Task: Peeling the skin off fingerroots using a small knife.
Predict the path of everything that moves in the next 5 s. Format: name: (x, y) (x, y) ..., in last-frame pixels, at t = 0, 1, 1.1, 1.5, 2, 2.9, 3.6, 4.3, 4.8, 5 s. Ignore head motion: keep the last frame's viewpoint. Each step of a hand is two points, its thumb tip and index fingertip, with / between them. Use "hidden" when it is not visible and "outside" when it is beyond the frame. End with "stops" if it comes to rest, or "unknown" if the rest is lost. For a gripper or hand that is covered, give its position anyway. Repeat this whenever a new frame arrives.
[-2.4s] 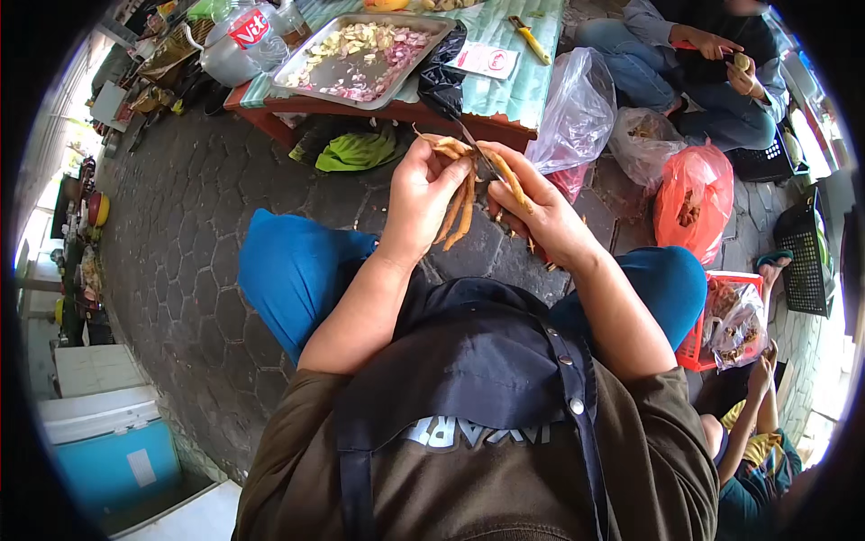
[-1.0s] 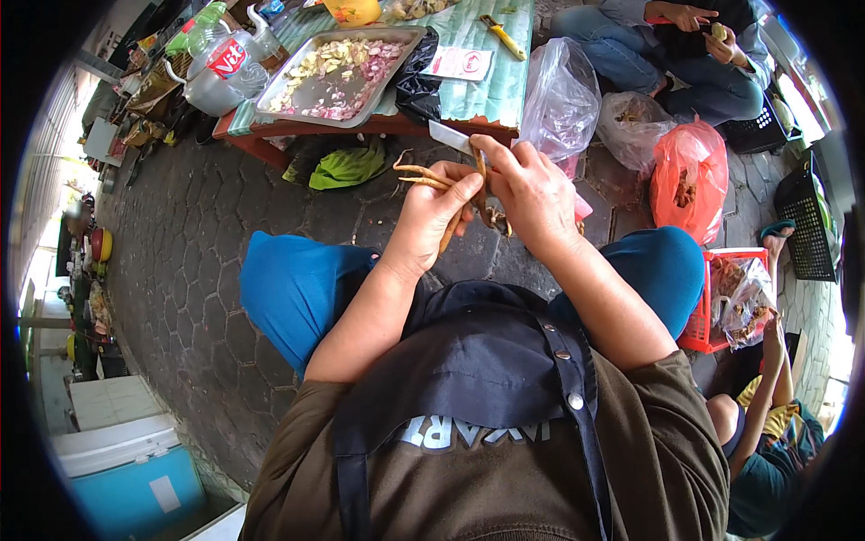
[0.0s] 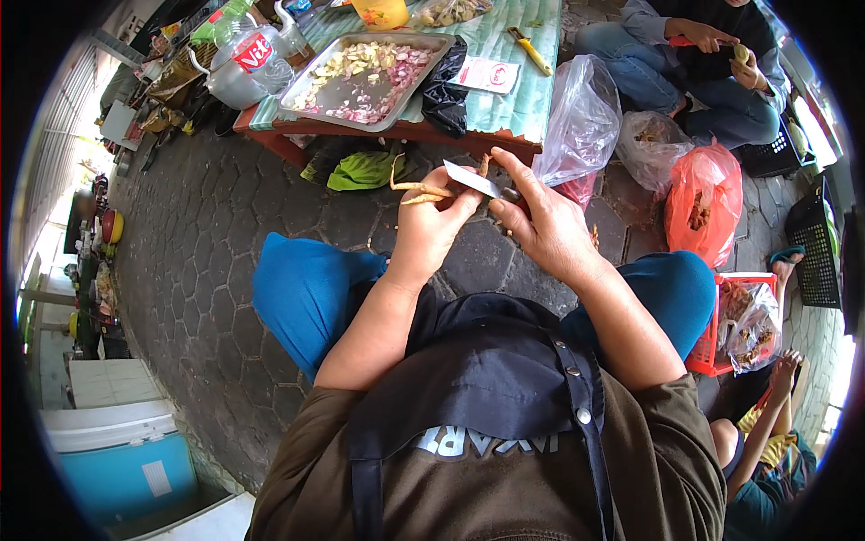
small knife with red handle: (495, 191) (489, 190) (489, 190) (490, 185) (502, 166) (497, 181) (496, 186) (491, 185) (498, 170) (492, 176)
right hand: (497, 209)/(505, 151) (498, 207)/(498, 154) (498, 207)/(498, 154) (499, 204)/(492, 162) (511, 187)/(501, 160) (502, 199)/(499, 163) (499, 200)/(497, 167) (499, 199)/(494, 167) (507, 185)/(500, 161) (501, 190)/(496, 162)

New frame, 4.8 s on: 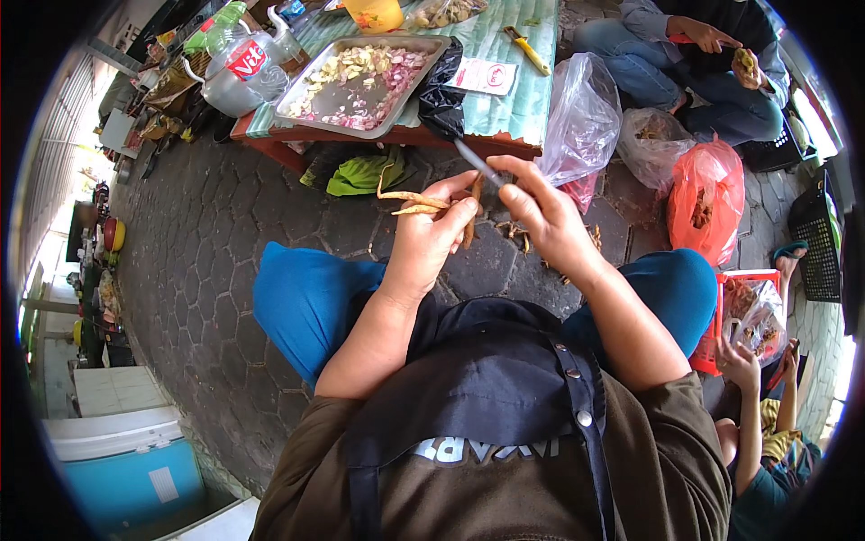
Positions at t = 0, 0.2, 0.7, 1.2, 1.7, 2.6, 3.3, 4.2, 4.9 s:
small knife with red handle: (495, 177) (489, 184) (488, 183) (500, 196) (519, 184) (483, 197) (506, 180) (510, 197) (641, 158)
cluster of fingerroots: (443, 207) (443, 207) (442, 208) (451, 212) (438, 207) (434, 211) (446, 208) (422, 202) (444, 208)
single fingerroot piece: hidden hidden hidden hidden hidden hidden hidden (469, 198) (618, 148)
left hand: (472, 203)/(475, 180) (468, 202)/(475, 182) (464, 199)/(476, 181) (476, 207)/(482, 187) (452, 191)/(462, 168) (447, 181)/(450, 180) (464, 185)/(464, 180) (436, 176)/(442, 169) (439, 192)/(453, 172)
right hand: (504, 193)/(496, 168) (498, 198)/(492, 169) (500, 197)/(489, 172) (508, 183)/(488, 181) (495, 213)/(498, 208) (491, 210)/(494, 178) (514, 194)/(505, 172) (494, 192)/(490, 209) (633, 178)/(653, 177)

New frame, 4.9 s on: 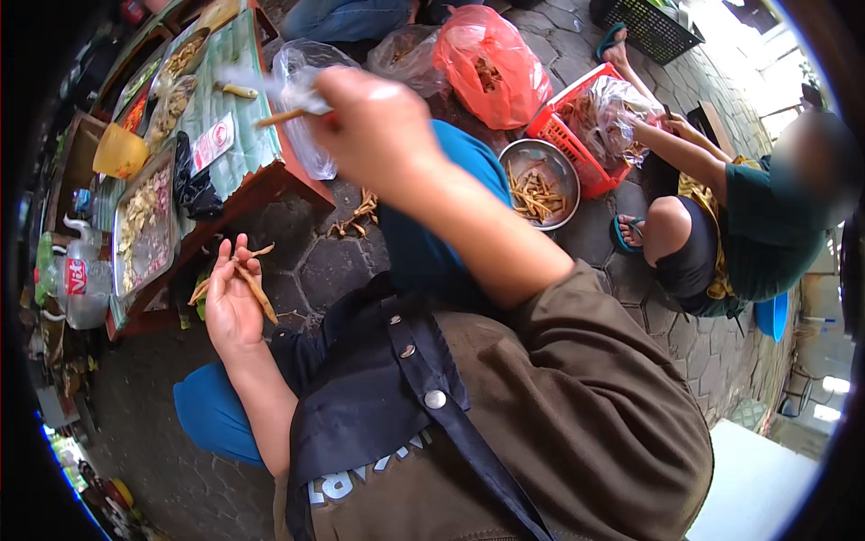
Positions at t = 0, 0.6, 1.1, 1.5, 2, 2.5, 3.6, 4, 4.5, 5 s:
small knife with red handle: (308, 103) (529, 136) (200, 203) (233, 258) (219, 249) (222, 248) (235, 240) (223, 245) (305, 171) (539, 169)
cluster of fingerroots: (241, 273) (233, 258) (206, 259) (198, 263) (212, 264) (208, 271) (220, 255) (218, 263) (215, 262) (224, 248)
single fingerroot piece: hidden hidden hidden hidden hidden hidden (210, 205) (208, 214) (282, 82) hidden
left hand: (226, 266)/(227, 241) (224, 250)/(230, 233) (196, 260)/(199, 240) (185, 264)/(188, 244) (194, 262)/(198, 240) (194, 266)/(198, 246) (218, 251)/(212, 250) (206, 257)/(201, 250) (202, 257)/(200, 239) (213, 243)/(216, 225)
right hand: (315, 123)/(333, 104) (510, 133)/(515, 105) (209, 242)/(205, 197) (231, 272)/(221, 238) (239, 259)/(202, 227) (241, 259)/(205, 232) (234, 247)/(225, 230) (230, 252)/(215, 229) (286, 128)/(272, 113) (544, 133)/(520, 134)

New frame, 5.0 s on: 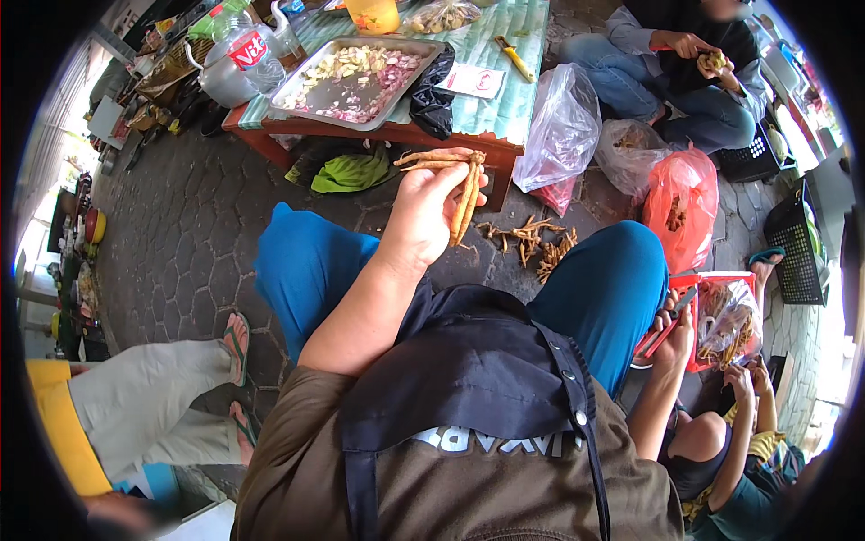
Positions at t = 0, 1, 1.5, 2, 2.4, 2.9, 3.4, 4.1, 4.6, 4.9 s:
small knife with red handle: (672, 319) (441, 168) (428, 167) (452, 175) (499, 158) (472, 192) (467, 191) (470, 200) (469, 198) (467, 193)
cluster of fingerroots: (462, 176) (409, 175) (404, 185) (428, 193) (453, 190) (445, 196) (447, 205) (446, 212) stops
left hand: (459, 163)/(471, 153) (418, 161)/(419, 146) (413, 165)/(412, 152) (435, 173)/(434, 163) (457, 175)/(457, 167) (437, 174)/(451, 167) (441, 182)/(454, 174) (440, 186)/(451, 181) stops
right hand: (694, 298)/(680, 284) (447, 192)/(444, 135) (442, 191)/(434, 143) (468, 197)/(463, 152) (499, 182)/(501, 145) (473, 209)/(478, 157) (476, 212)/(477, 162) (475, 220)/(474, 166) stops

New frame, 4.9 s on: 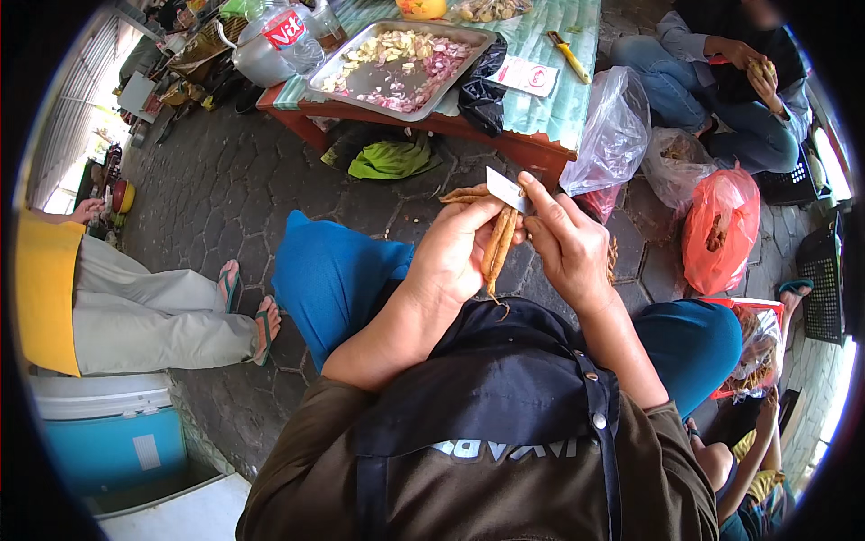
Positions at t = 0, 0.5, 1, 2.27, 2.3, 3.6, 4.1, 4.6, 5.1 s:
small knife with red handle: (520, 200) (512, 202) (526, 208) (507, 189) (505, 184) (521, 194) (519, 193) (528, 205) (514, 195)
cluster of fingerroots: (496, 220) (485, 216) (484, 205) (481, 223) (483, 215) (486, 217) (487, 216) (496, 201) (492, 202)
left hand: (489, 193)/(507, 192) (482, 192)/(495, 187) (475, 184)/(493, 172) (505, 193)/(521, 183) (495, 193)/(510, 182) (487, 188)/(505, 174) (489, 191)/(505, 178) (494, 192)/(503, 172) (490, 191)/(498, 173)
right hand: (528, 225)/(527, 177) (520, 225)/(516, 182) (536, 206)/(512, 180) (533, 204)/(526, 164) (530, 202)/(522, 164) (528, 209)/(527, 165) (525, 211)/(522, 167) (532, 202)/(514, 177) (519, 213)/(517, 173)

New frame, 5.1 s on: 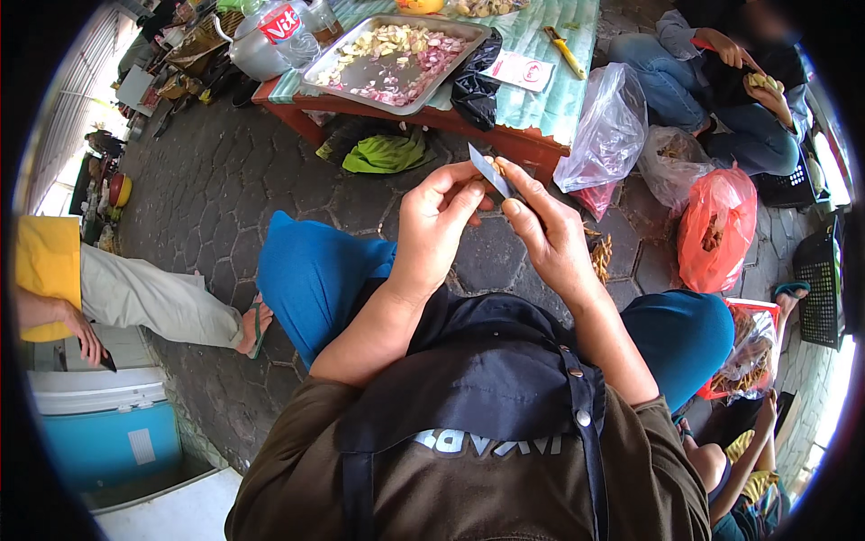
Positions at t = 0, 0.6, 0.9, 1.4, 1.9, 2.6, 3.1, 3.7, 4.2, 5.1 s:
small knife with red handle: (504, 189) (515, 199) (510, 193) (523, 209) (528, 204) (531, 208) (506, 190) (539, 193) (509, 175) (490, 189)
cluster of fingerroots: (481, 196) (481, 190) (480, 192) (494, 192) (495, 180) (497, 185) (460, 177) (474, 178) (455, 193) (469, 215)
left hand: (479, 184)/(488, 166) (472, 187)/(483, 168) (472, 187)/(482, 169) (484, 193)/(494, 179) (491, 183)/(501, 169) (492, 186)/(503, 178) (454, 177)/(463, 161) (477, 184)/(480, 170) (453, 169)/(469, 161) (465, 183)/(476, 177)
right hand: (508, 207)/(507, 167) (516, 206)/(500, 177) (510, 211)/(503, 172) (527, 207)/(510, 177) (537, 196)/(513, 168) (537, 196)/(514, 170) (522, 193)/(506, 161) (539, 201)/(533, 151) (521, 193)/(514, 142) (500, 213)/(491, 165)

